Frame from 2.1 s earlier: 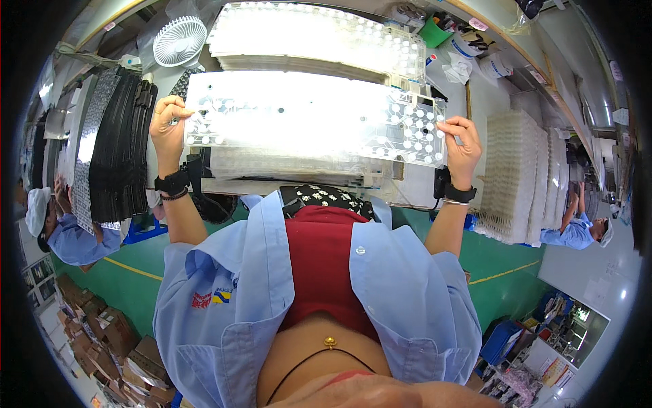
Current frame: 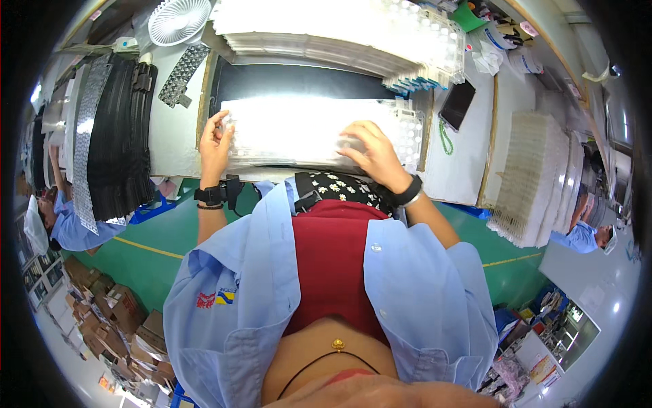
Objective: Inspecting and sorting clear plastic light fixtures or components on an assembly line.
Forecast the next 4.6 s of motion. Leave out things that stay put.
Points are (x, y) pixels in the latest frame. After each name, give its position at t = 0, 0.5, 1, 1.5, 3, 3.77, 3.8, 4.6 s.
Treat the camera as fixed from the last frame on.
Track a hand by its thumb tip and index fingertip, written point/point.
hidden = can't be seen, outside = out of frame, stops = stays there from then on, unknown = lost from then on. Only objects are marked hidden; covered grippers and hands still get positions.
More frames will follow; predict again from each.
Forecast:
clear keyboard membrane sheet: (321, 131) (324, 127) (321, 128) (320, 130) (324, 127) (348, 12) stops
left hand: (233, 129)/(227, 114) (227, 122)/(224, 106) (227, 119)/(221, 103) (223, 127)/(218, 115) (219, 132)/(218, 111) outside outside outside
right hand: (345, 148)/(343, 133) (376, 168)/(381, 147) (413, 158)/(413, 153) (419, 151)/(422, 142) (420, 150)/(429, 124) (450, 57)/(455, 44) (447, 56)/(453, 44) (451, 51)/(460, 39)

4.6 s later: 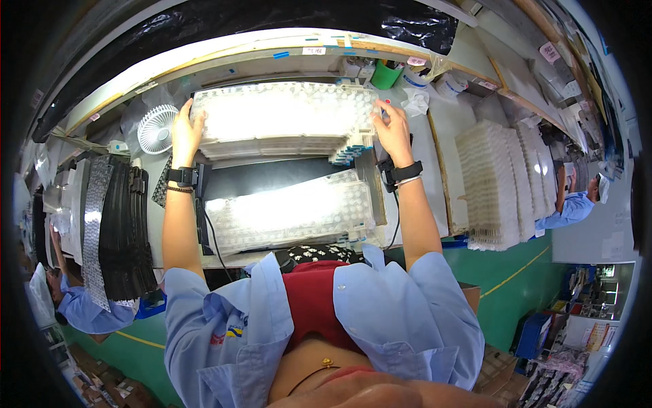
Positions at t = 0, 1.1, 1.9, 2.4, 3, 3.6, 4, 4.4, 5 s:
clear keyboard membrane sheet: (288, 210) (290, 214) (278, 199) (300, 183) (298, 194) (300, 200) (303, 195) (298, 194) (288, 192)
left hand: (200, 113)/(191, 99) (213, 225)/(202, 217) (173, 211)/(178, 204) (202, 211)/(190, 196) (212, 209)/(208, 208) (209, 215)/(207, 218) (198, 209)/(198, 210) (183, 208)/(177, 209) (179, 205)/(176, 204)
right hand: (374, 116)/(380, 101) (369, 208)/(376, 191) (392, 176)/(391, 160) (419, 175)/(420, 163) (421, 179)/(420, 177) (419, 175)/(418, 173) (421, 177)/(421, 175) (409, 181)/(409, 179) (389, 185)/(390, 183)

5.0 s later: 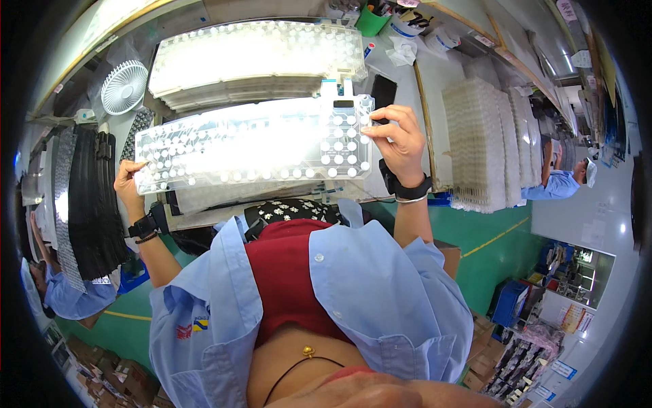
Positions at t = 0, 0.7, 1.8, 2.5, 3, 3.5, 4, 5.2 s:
clear keyboard membrane sheet: (257, 141) (258, 56) stops
clear keyboard membrane sheet: (257, 168) (257, 168) (260, 165) (256, 151) (272, 140) (283, 148) (280, 142) (257, 142)
left hand: (144, 167)/(141, 166) (141, 92)/(156, 71) (179, 186)/(168, 182) (146, 169)/(153, 169) (152, 166)/(164, 164) (174, 173)/(171, 166) (176, 165)/(173, 166) (144, 165)/(141, 164)
right hand: (371, 132)/(371, 129) (368, 56)/(357, 48) (346, 155)/(349, 143) (361, 138)/(358, 124) (394, 125)/(390, 111) (409, 128)/(412, 123) (407, 134)/(410, 132) (369, 138)/(368, 135)

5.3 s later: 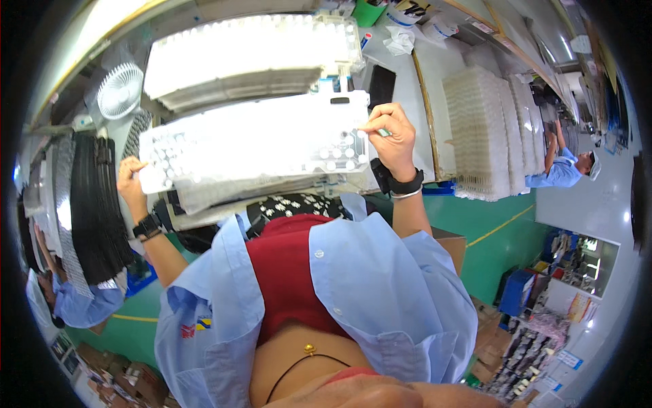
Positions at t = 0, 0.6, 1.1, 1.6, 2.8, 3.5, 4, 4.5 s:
clear keyboard membrane sheet: (255, 136) (252, 46) (253, 47) (253, 48) (249, 55) stops
clear keyboard membrane sheet: hidden (260, 160) (260, 160) (260, 160) (263, 162) (243, 156) (240, 156) (268, 142)
left hand: (144, 167)/(142, 165) (142, 64)/(143, 67) (158, 65)/(150, 70) (165, 66)/(146, 60) (174, 172)/(172, 175) (137, 177)/(139, 179) (129, 179)/(131, 179) (158, 171)/(159, 156)
right hand: (367, 129)/(366, 127) (362, 44)/(367, 33) (355, 46)/(358, 39) (351, 44)/(367, 35) (349, 144)/(344, 134) (353, 138)/(348, 124) (344, 139)/(339, 124) (393, 119)/(390, 106)

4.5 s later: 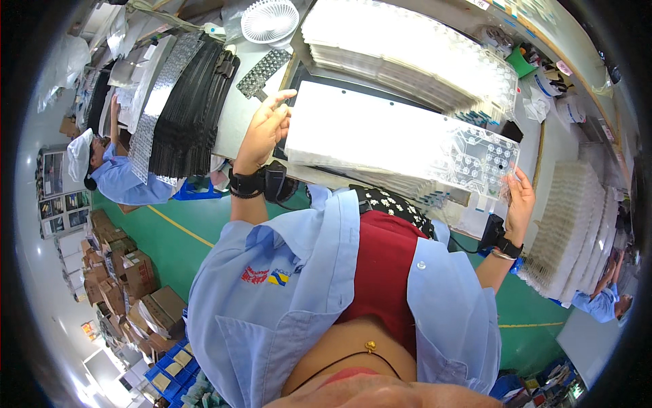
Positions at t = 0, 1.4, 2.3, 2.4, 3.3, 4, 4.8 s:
clear keyboard membrane sheet: (399, 138) (398, 142) (431, 52) (424, 49) (416, 48) stops
clear keyboard membrane sheet: hidden hidden (385, 147) (385, 147) (380, 145) (369, 132) (400, 118)
left hand: (287, 107)/(293, 94) (273, 107)/(272, 103) (294, 21)/(309, 14) (297, 24)/(315, 16) (303, 140)/(288, 129) (244, 100)/(242, 92) (283, 87)/(299, 82)
right hand: (511, 177)/(512, 164) (505, 184)/(504, 178) (526, 109)/(522, 101) (520, 105)/(513, 95) (453, 166)/(465, 157) (469, 166)/(469, 145) (527, 168)/(527, 152)

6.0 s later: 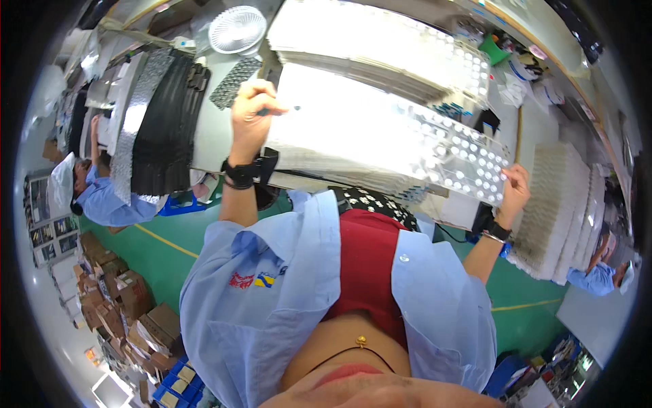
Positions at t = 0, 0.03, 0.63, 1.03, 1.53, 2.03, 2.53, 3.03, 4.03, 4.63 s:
clear keyboard membrane sheet: (389, 128) (385, 127) (383, 129) (371, 130) (373, 131) (359, 143) (356, 146) (370, 148) stops
left hand: (282, 112)/(283, 107) (279, 112)/(280, 107) (242, 108)/(237, 105) (240, 112)/(238, 107) (239, 118)/(237, 113) (282, 141)/(288, 138) (287, 140)/(290, 138) (283, 137)/(286, 135) (284, 136)/(286, 136) (280, 133)/(283, 132)
right hand: (502, 176)/(505, 171) (501, 176)/(504, 171) (485, 164)/(485, 159) (484, 166)/(483, 160) (475, 163)/(474, 158) (378, 161)/(378, 142) (345, 180)/(342, 158) (463, 159)/(465, 151) (413, 190)/(417, 188) (468, 160)/(467, 155)

